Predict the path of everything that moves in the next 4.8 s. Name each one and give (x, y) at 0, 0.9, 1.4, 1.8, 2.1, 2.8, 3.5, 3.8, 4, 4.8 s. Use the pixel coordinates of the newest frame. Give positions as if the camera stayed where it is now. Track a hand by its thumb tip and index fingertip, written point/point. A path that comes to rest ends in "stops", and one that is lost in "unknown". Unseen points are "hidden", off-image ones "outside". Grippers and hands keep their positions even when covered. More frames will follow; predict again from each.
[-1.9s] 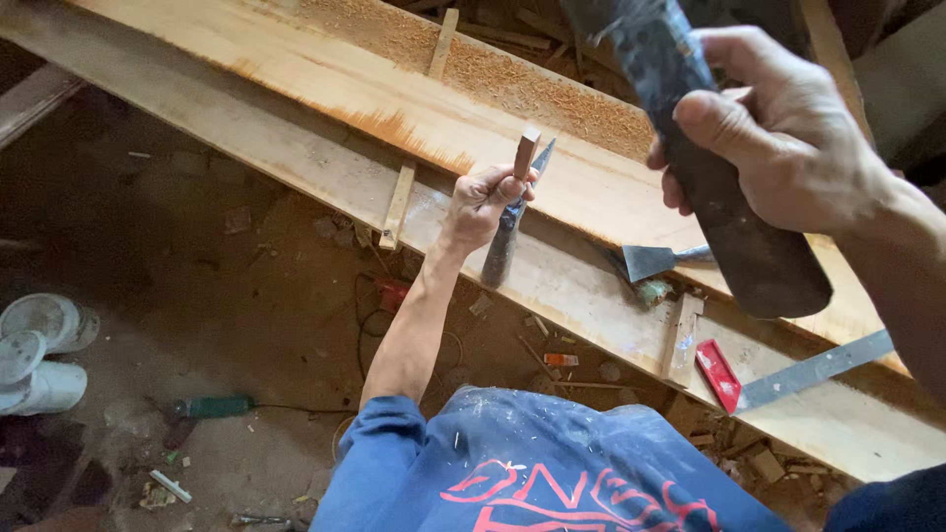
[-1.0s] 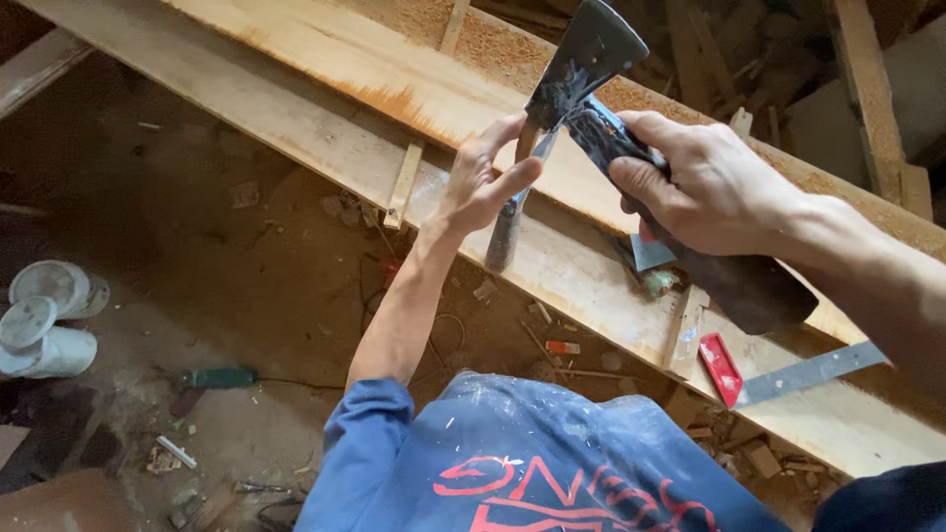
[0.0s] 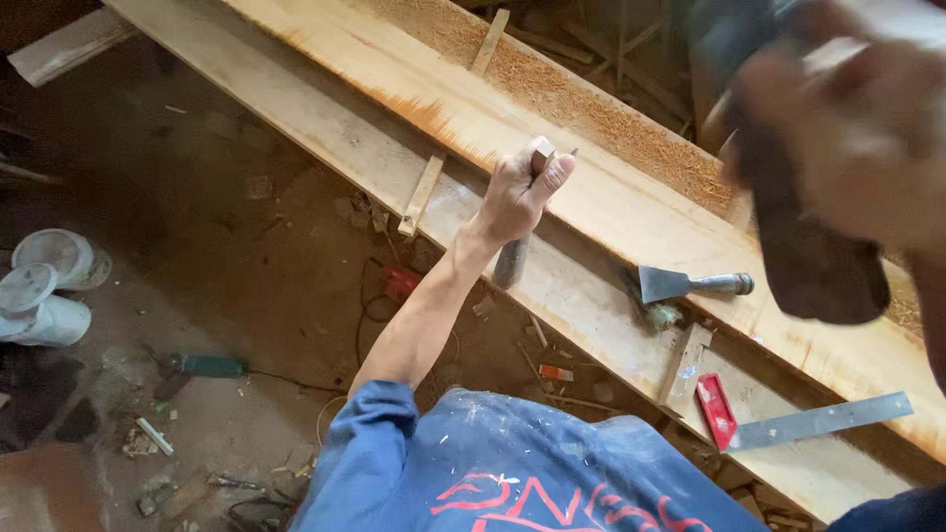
hatchet with blue paint marks: (769, 118) (739, 138) (663, 163) (755, 138) (668, 180) (695, 236) (752, 326) (811, 442) (833, 528) outside
grey hatchet with brown wooden handle: (514, 248) (523, 238) (517, 245) (517, 248) (519, 243) (530, 248) (604, 231) (698, 317) (733, 360) outside
small wooden stick: (541, 160) (555, 149) (550, 162) (560, 162) (555, 160) (554, 164) (584, 172) (756, 247) (834, 310) outside
left hand: (568, 158)/(546, 178) (583, 150)/(563, 173) (579, 152)/(560, 170) (581, 167)/(566, 184) (579, 166)/(562, 182) (579, 164)/(557, 190) (619, 181)/(592, 204) (781, 267)/(754, 286) (877, 337)/(823, 340) outside
right hand: (696, 109)/(686, 47) (719, 150)/(711, 100) (641, 188)/(635, 133) (655, 160)/(652, 109) (646, 186)/(646, 147) (677, 234)/(675, 212) (748, 309)/(742, 309) (815, 417)/(806, 415) (832, 506)/(818, 503) outside

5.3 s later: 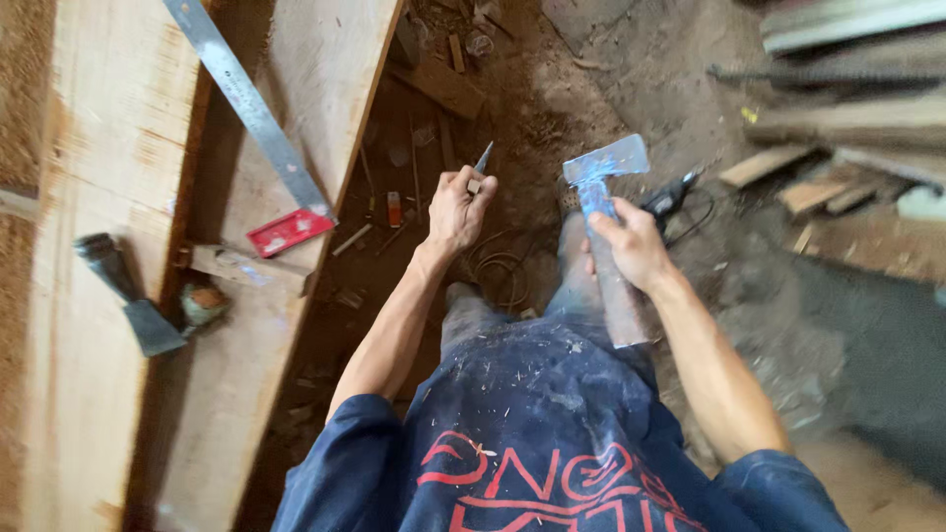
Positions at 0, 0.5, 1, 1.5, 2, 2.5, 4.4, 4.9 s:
hatchet with blue paint marks: (606, 229) (678, 142) (635, 74) outside outside outside hidden hidden
grey hatchet with brown wooden handle: (480, 167) (509, 121) (474, 91) outside outside hidden outside outside
small wooden stick: (473, 186) (504, 147) (427, 84) outside outside hidden outside outside
left hand: (494, 182)/(482, 184) (520, 130)/(517, 144) (435, 54)/(451, 96) outside outside unknown
right hand: (592, 217)/(590, 216) (654, 153)/(654, 147) (612, 85)/(611, 77) outside outside outside unknown

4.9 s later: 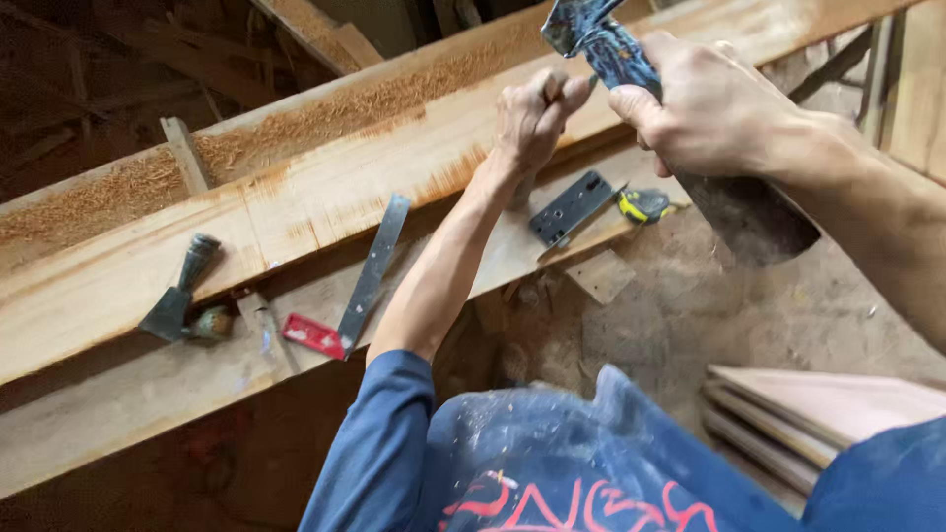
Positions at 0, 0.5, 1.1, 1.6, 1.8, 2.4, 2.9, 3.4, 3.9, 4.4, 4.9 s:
hatchet with blue paint marks: (658, 103) (626, 125) (764, 63) (814, 77) (658, 139) (685, 139) (819, 62) (736, 84) (670, 106) (625, 190) (536, 168)
grey hatchet with brown wooden handle: (526, 180) (522, 190) (585, 100) (586, 95) (592, 88) (586, 84) (583, 75) (591, 84) (598, 83) (555, 136) (482, 187)
small wooden stick: (553, 89) (548, 94) (559, 98) (560, 96) (561, 94) (557, 86) (556, 80) (558, 91) (566, 90) (525, 118) (442, 215)
left hand: (578, 86)/(558, 106) (575, 87)/(567, 93) (583, 94)/(561, 115) (586, 89)/(565, 109) (585, 88)/(561, 105) (584, 78)/(561, 100) (580, 75)/(558, 96) (588, 77)/(565, 102) (590, 88)/(568, 110) (557, 139)/(550, 104) (486, 189)/(469, 202)
right hand: (628, 109)/(640, 101) (599, 138)/(617, 147) (642, 63)/(657, 59) (679, 5)/(693, 17) (615, 102)/(633, 104) (611, 101)/(625, 102) (671, 2)/(685, 21) outside/(687, 11) (609, 120)/(623, 122) (612, 176)/(609, 182) (518, 149)/(535, 171)

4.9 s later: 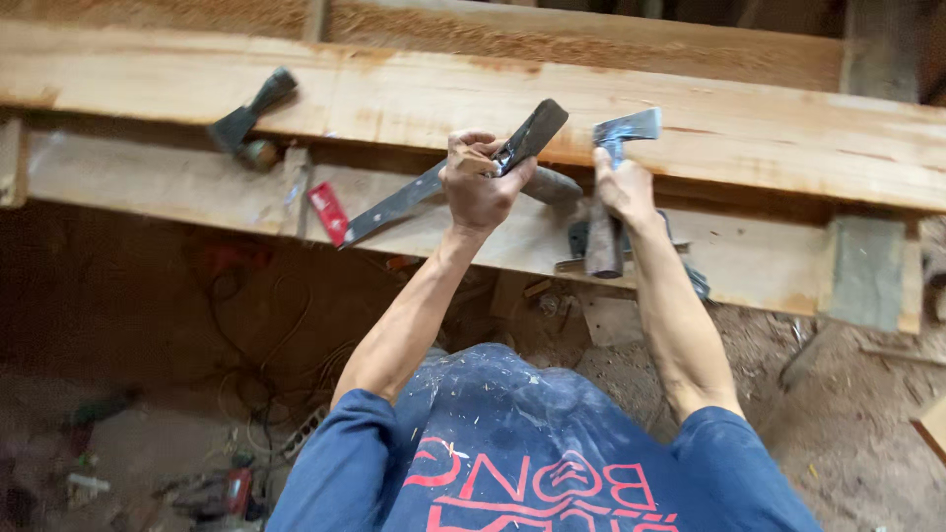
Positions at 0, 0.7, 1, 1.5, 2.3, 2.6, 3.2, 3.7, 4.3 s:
hatchet with blue paint marks: (608, 180) (566, 194) stops
grey hatchet with brown wooden handle: (525, 155) (411, 189) (292, 165) (245, 183) (270, 212) (270, 213) (273, 229) (253, 237) (267, 225)
small wooden stick: (473, 160) (372, 127) (253, 70) (299, 160) (345, 191) (347, 197) (316, 218) (298, 202) (308, 179)
left hand: (529, 161)/(502, 160) (405, 164)/(364, 119) (287, 184)/(307, 155) (261, 185)/(255, 169) (291, 223)/(274, 197) (291, 228)/(273, 202) (285, 232)/(275, 219) (274, 239)/(273, 227) (276, 222)/(269, 224)
right hand: (600, 151)/(607, 183) (392, 241)/(409, 197) (290, 210)/(301, 186) (259, 210)/(266, 176) (277, 242)/(299, 194) (273, 248)/(260, 205) (267, 274)/(245, 243) (289, 246)/(250, 194) (250, 272)/(232, 212)

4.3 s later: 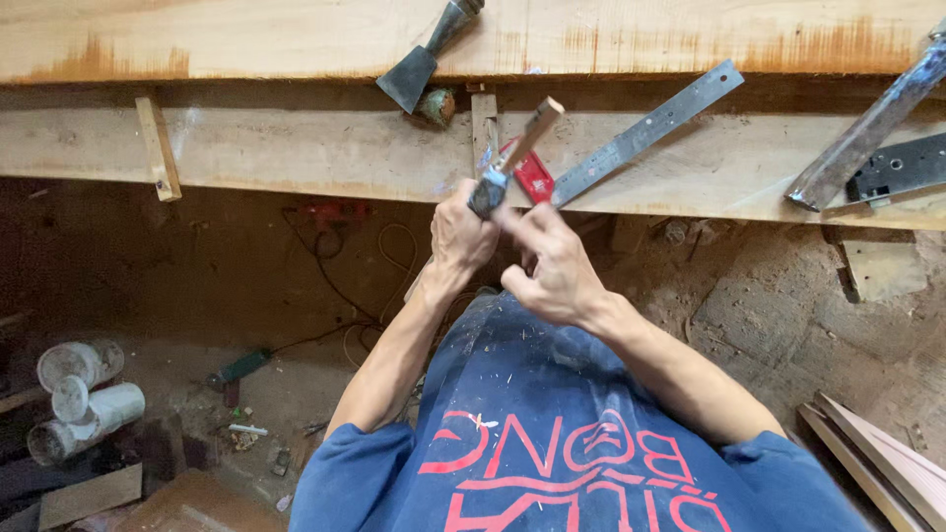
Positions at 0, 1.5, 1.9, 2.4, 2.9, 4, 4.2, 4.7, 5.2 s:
hatchet with blue paint marks: (884, 112) (884, 112) (884, 112) (884, 112) (896, 110) (692, 105) (577, 121) (618, 87) (632, 55)
grey hatchet with brown wooden handle: (483, 199) (473, 198) (480, 185) (538, 146) (573, 166) (497, 156) (498, 154) (486, 156) (490, 172)
small wooden stick: (531, 136) (564, 182) (570, 118) (605, 87) (628, 100) (527, 75) (515, 93) (582, 6) (582, 6)
left hand: (496, 194)/(485, 198) (494, 213)/(482, 193) (514, 193)/(492, 177) (580, 180)/(540, 156) (603, 182)/(573, 173) (515, 154)/(502, 171) (512, 153)/(498, 170) (511, 161)/(491, 162) (508, 177)/(493, 170)
right hand: (515, 268)/(492, 198) (594, 127)/(589, 118) (634, 142)/(615, 134) (612, 188)/(615, 173) (804, 182)/(873, 156) (624, 164)/(649, 139) (594, 159)/(603, 125) (594, 115)/(601, 113) (609, 89)/(669, 42)

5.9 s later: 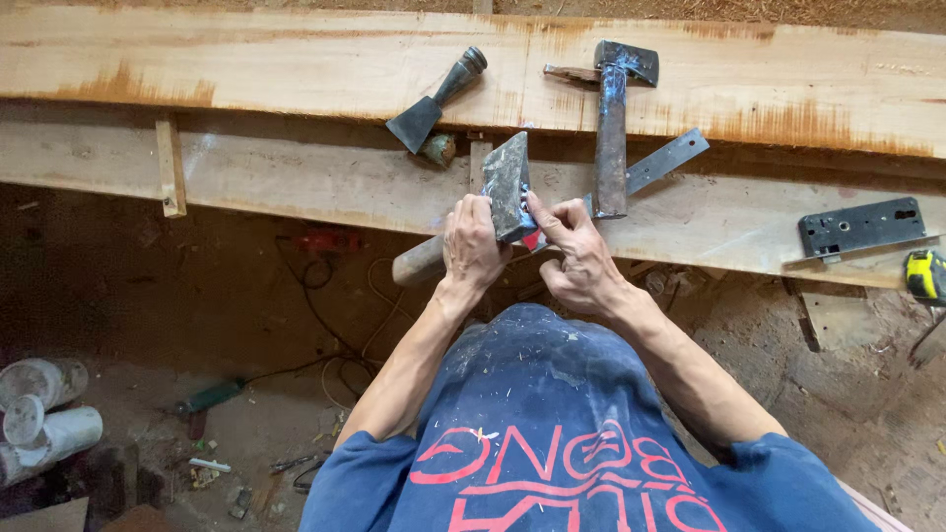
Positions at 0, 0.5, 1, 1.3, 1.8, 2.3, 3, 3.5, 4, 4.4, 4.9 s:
hatchet with blue paint marks: (612, 118) (612, 118) (612, 118) (612, 118) (612, 118) (612, 118) (612, 118) (612, 118) (612, 118) (605, 102) (537, 138)
grey hatchet with brown wooden handle: (485, 219) (472, 224) (486, 235) (482, 224) (475, 208) (461, 178) (455, 187) (490, 168) (621, 179) (726, 182) (690, 164)
left hand: (505, 229)/(489, 206) (492, 220)/(478, 207) (503, 240)/(489, 224) (499, 231)/(484, 216) (503, 218)/(481, 194) (504, 210)/(466, 190) (458, 171)/(466, 150) (485, 197)/(492, 185) (556, 164)/(561, 178) (626, 159)/(605, 144) (559, 146)/(538, 145)
right hand: (558, 259)/(527, 195) (555, 261)/(543, 197) (564, 245)/(524, 197) (583, 236)/(554, 176) (542, 246)/(526, 191) (535, 234)/(494, 201) (504, 233)/(518, 177) (488, 244)/(515, 182) (590, 242)/(634, 219) (688, 242)/(742, 219) (668, 198)/(666, 177)

